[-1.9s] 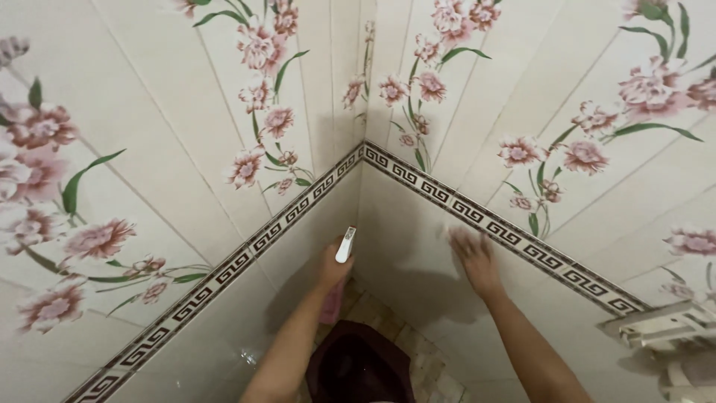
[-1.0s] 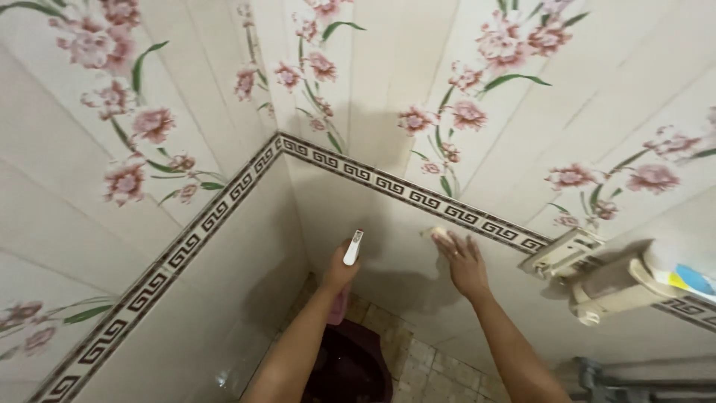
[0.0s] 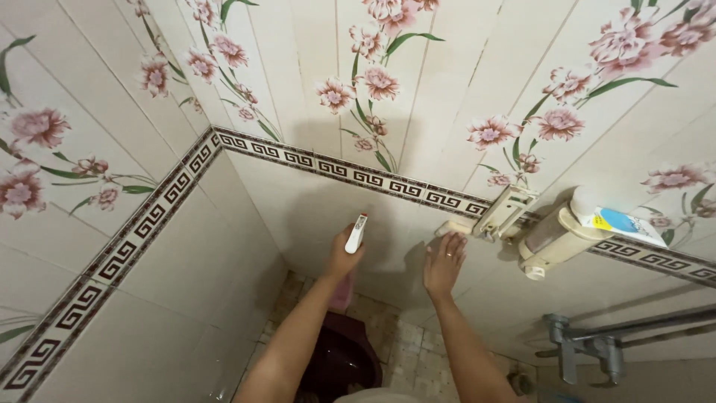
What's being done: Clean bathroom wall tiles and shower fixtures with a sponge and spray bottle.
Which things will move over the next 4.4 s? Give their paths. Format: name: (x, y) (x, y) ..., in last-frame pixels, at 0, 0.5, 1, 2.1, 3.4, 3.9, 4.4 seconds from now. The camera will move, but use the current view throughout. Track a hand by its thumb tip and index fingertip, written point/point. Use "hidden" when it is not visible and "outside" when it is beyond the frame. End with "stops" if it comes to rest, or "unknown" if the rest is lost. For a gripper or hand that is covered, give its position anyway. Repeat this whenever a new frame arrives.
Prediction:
pink spray bottle with white trigger: (348, 263) (349, 271) (347, 284) (374, 356) (469, 328) (486, 338) (495, 338)
yellow sponge: (455, 229) (452, 220) (453, 226) (524, 272) (588, 246) (545, 293) outside
left hand: (363, 244)/(359, 224) (362, 250)/(360, 236) (361, 266)/(359, 251) (381, 335)/(376, 326) (477, 308)/(475, 293) (493, 317)/(494, 302) (506, 319)/(506, 298)
right hand: (427, 246)/(452, 229) (435, 241)/(451, 220) (432, 240)/(448, 224) (511, 287)/(523, 267) (568, 266)/(582, 243) (547, 315)/(545, 295) outside

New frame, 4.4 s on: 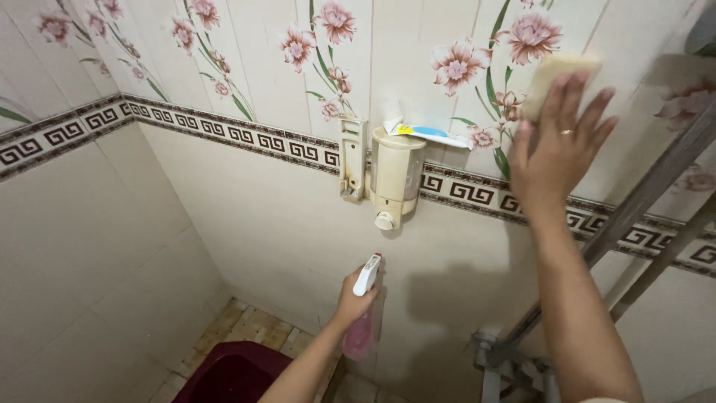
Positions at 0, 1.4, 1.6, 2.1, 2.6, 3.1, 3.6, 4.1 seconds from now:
pink spray bottle with white trigger: (361, 310) outside outside outside outside outside outside outside
yellow sponge: (557, 86) outside outside outside outside outside outside outside
left hand: (376, 287)/(378, 265) outside outside/(435, 401) outside/(421, 394) outside outside outside outside
right hand: (523, 127)/(558, 87) outside outside outside outside outside outside outside

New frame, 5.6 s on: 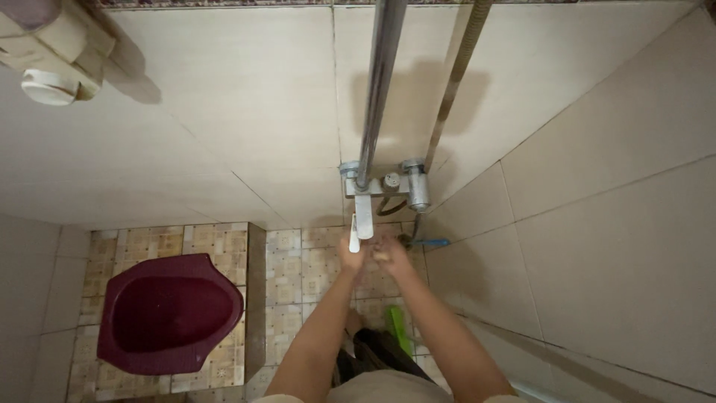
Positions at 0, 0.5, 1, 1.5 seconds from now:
pink spray bottle with white trigger: (356, 253) (344, 265) (267, 274) (201, 249)
yellow sponge: (380, 255) (422, 231) (319, 249) hidden
left hand: (367, 236)/(362, 230) (351, 249)/(339, 227) (274, 246)/(269, 234) (208, 215)/(198, 198)
right hand: (384, 232)/(381, 235) (435, 228)/(430, 227) (328, 248)/(321, 244) outside

